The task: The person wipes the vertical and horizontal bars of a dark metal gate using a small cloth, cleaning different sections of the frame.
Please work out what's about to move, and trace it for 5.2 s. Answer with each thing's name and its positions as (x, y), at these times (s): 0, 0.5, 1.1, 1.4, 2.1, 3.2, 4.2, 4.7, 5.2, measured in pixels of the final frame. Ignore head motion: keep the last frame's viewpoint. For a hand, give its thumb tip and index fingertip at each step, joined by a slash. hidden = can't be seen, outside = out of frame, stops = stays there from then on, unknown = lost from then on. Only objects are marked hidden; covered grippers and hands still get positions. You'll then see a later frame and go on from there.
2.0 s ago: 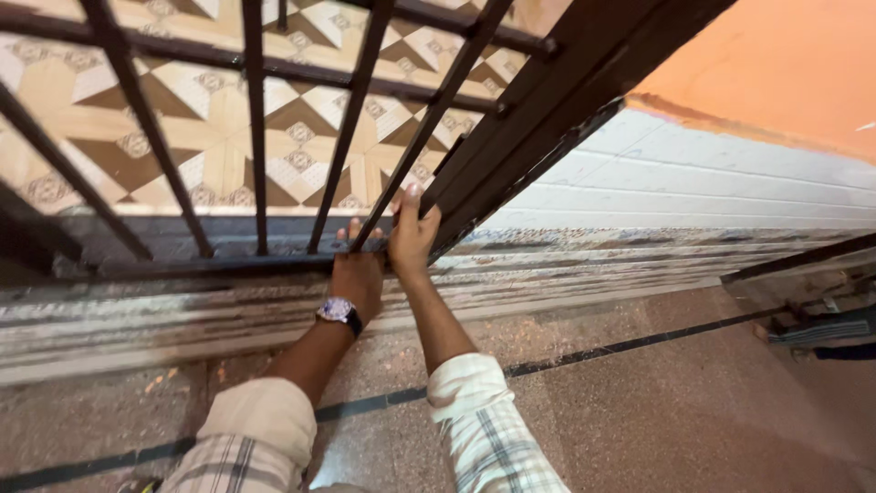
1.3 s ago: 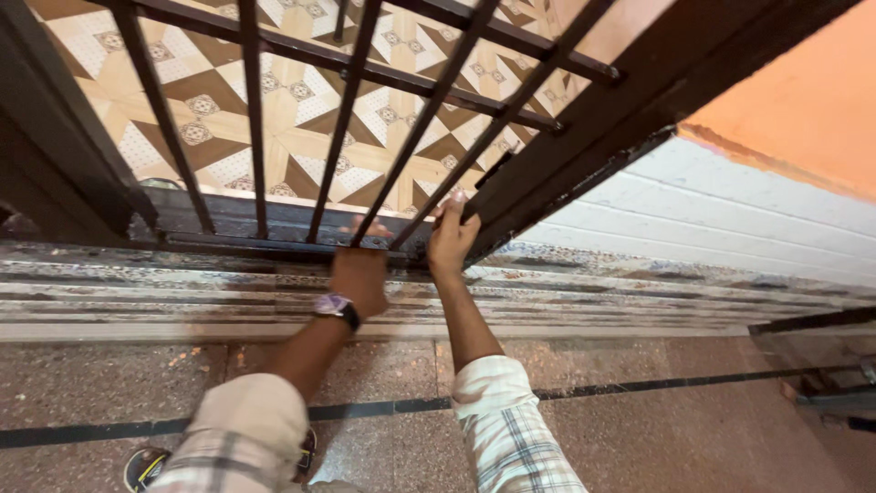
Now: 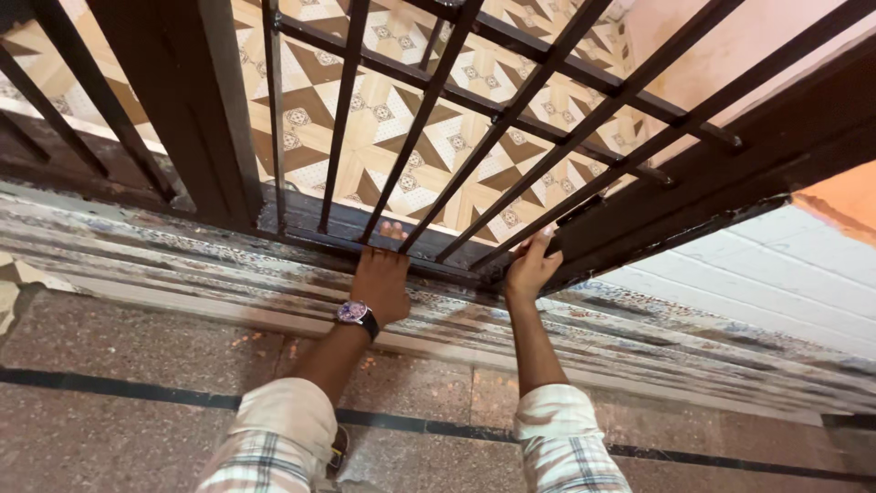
small multicolored cloth: hidden hidden hidden (376, 262) hidden (353, 216) (296, 210) (311, 217) (308, 214)
left hand: (399, 286)/(402, 245) (369, 277)/(370, 228) (359, 272)/(359, 225) (387, 271)/(375, 213) (378, 285)/(356, 235) (360, 258)/(345, 215) (297, 241)/(302, 215) (296, 256)/(305, 211) (294, 260)/(304, 209)
right hand: (549, 229)/(532, 241) (559, 240)/(555, 246) (582, 243)/(575, 247) (580, 239)/(572, 242) (581, 235)/(577, 237) (582, 235)/(575, 237) (585, 235)/(584, 232) (585, 231)/(584, 226) (588, 229)/(587, 225)

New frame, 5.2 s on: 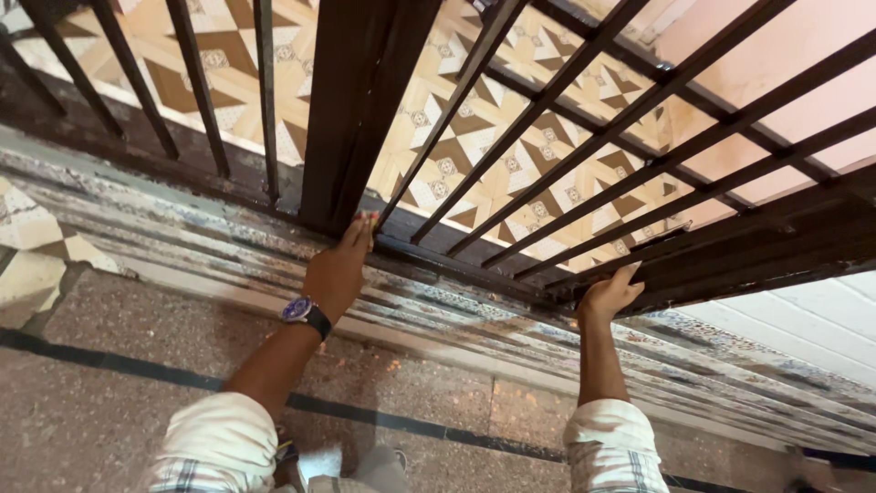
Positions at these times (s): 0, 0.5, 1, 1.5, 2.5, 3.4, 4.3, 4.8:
small multicolored cloth: (370, 222) (369, 221) (388, 286) (446, 347) (544, 337) (516, 323) (423, 283) (405, 266)
left hand: (351, 265)/(367, 217) (356, 254)/(370, 216) (381, 286)/(392, 278) (422, 332)/(417, 312) (356, 180)/(350, 201) (375, 184)/(367, 200) (381, 187)/(370, 200) (212, 168)/(186, 142)
right hand: (638, 264)/(633, 259) (639, 266)/(631, 265) (593, 287)/(612, 282) (461, 349)/(452, 340) (539, 331)/(544, 338) (515, 318)/(516, 327) (419, 278)/(428, 283) (397, 264)/(404, 266)

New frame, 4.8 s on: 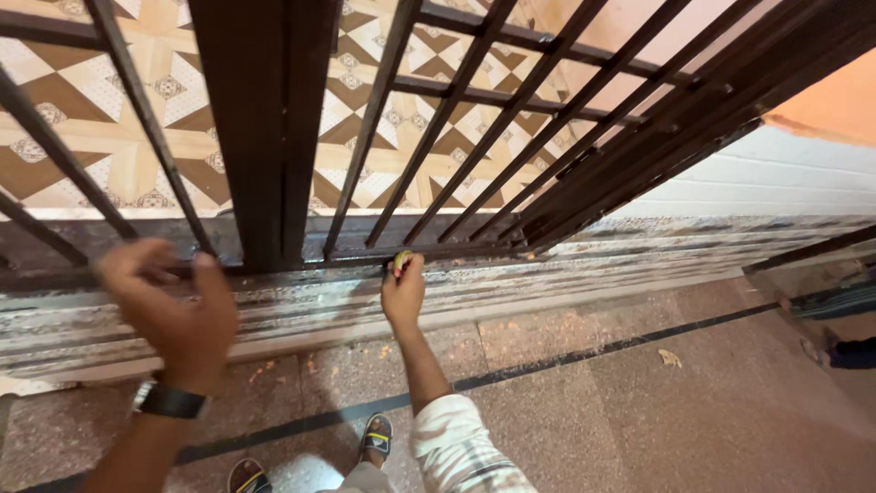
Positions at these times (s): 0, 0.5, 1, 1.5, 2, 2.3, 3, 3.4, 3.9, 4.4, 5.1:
small multicolored cloth: (400, 263) (371, 262) (364, 261) (364, 265) (323, 268) (315, 244) (312, 234) (318, 207) (324, 192) (333, 169) (337, 143)
left hand: (195, 260)/(161, 248) (6, 205)/outside outside/(29, 183) (10, 156)/(43, 167) (33, 152)/(32, 158) (173, 214)/(60, 176) (185, 147)/(196, 149) (189, 151)/(196, 152) stops
right hand: (391, 264)/(399, 264) (364, 266)/(371, 266) (358, 259)/(365, 263) (357, 267)/(363, 266) (322, 267)/(331, 264) (319, 265)/(318, 235) (303, 251)/(310, 218) (309, 229)/(320, 193) (316, 214)/(326, 176) (327, 185)/(332, 146) (323, 170)/(337, 122)

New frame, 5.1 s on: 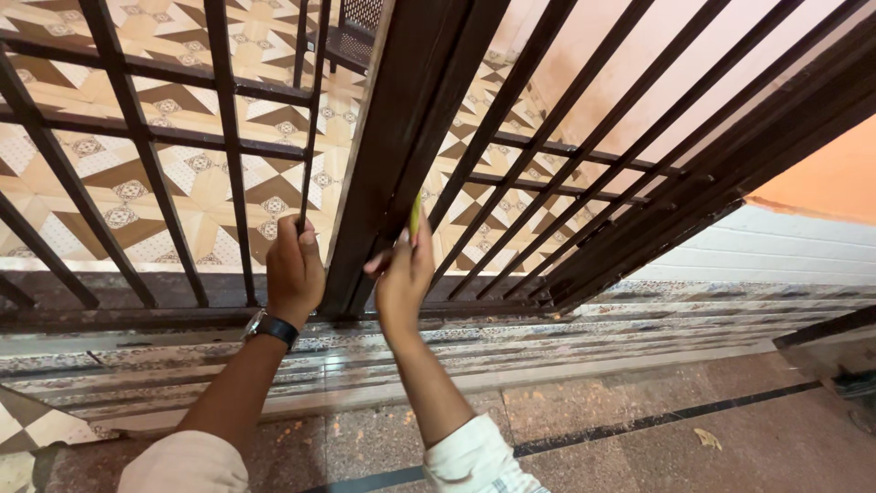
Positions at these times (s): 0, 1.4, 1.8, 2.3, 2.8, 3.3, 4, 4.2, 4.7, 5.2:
small multicolored cloth: (415, 219) (401, 231) (443, 147) (453, 139) (443, 159) (438, 164) (430, 148) (441, 142) (415, 159) (417, 104)
right hand: (403, 239)/(415, 203) (397, 245)/(406, 210) (432, 171)/(443, 130) (443, 164)/(447, 123) (433, 175)/(446, 143) (426, 176)/(436, 146) (430, 173)/(438, 130) (452, 166)/(455, 117) (394, 171)/(390, 156) (397, 116)/(402, 107)

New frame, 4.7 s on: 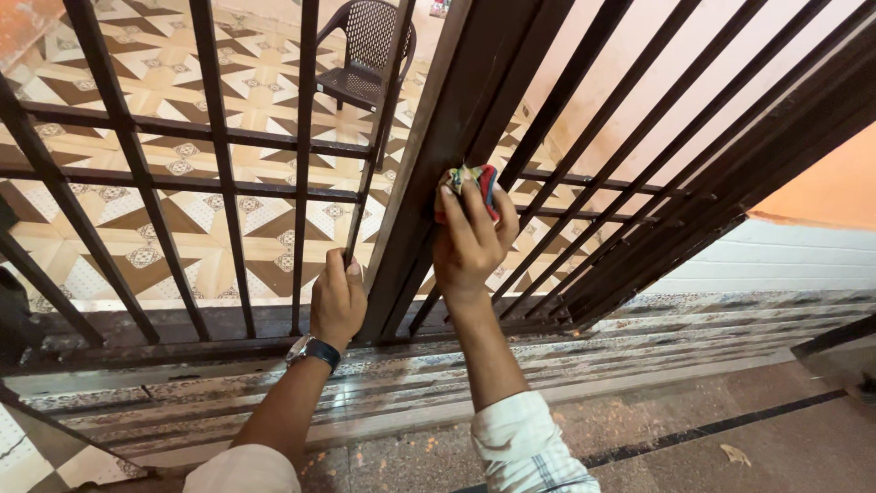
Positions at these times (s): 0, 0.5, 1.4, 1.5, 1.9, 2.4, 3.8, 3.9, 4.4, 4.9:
small multicolored cloth: (468, 190) (476, 144) (467, 263) (469, 261) (514, 123) (507, 105) (482, 132) (469, 163) (455, 180) (449, 195)
left hand: (356, 262)/(350, 257) (356, 260)/(352, 259) (451, 264)/(417, 236) (460, 256)/(429, 230) (507, 126)/(490, 109) (491, 129)/(504, 102) (463, 145)/(471, 135) (454, 169)/(458, 163) (433, 194)/(443, 183) (425, 209)/(435, 198)
right hand: (448, 202)/(447, 189) (457, 155)/(464, 147) (475, 255)/(471, 243) (475, 248)/(478, 236) (532, 121)/(542, 110) (506, 124)/(517, 102) (489, 147)/(493, 146) (476, 168)/(478, 168) (468, 191)/(466, 188) (470, 213)/(462, 203)

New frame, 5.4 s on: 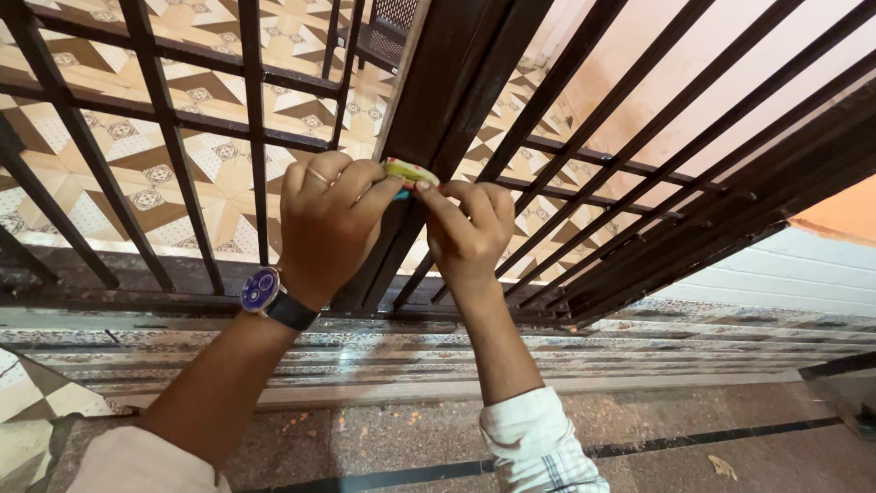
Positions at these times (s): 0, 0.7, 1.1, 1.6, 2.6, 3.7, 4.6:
small multicolored cloth: (408, 178) (392, 228) (389, 226) (381, 253) (365, 290) (360, 316) (351, 357)
left hand: (379, 195)/(391, 185) (365, 238)/(376, 231) (359, 244)/(371, 234) (351, 271)/(364, 257) (347, 300)/(357, 290) (344, 328)/(353, 317) (344, 369)/(351, 373)
right hand: (428, 200)/(423, 194) (412, 238)/(402, 233) (409, 243)/(403, 236) (400, 270)/(393, 261) (387, 303)/(378, 294) (375, 325)/(370, 320) (367, 377)/(357, 363)

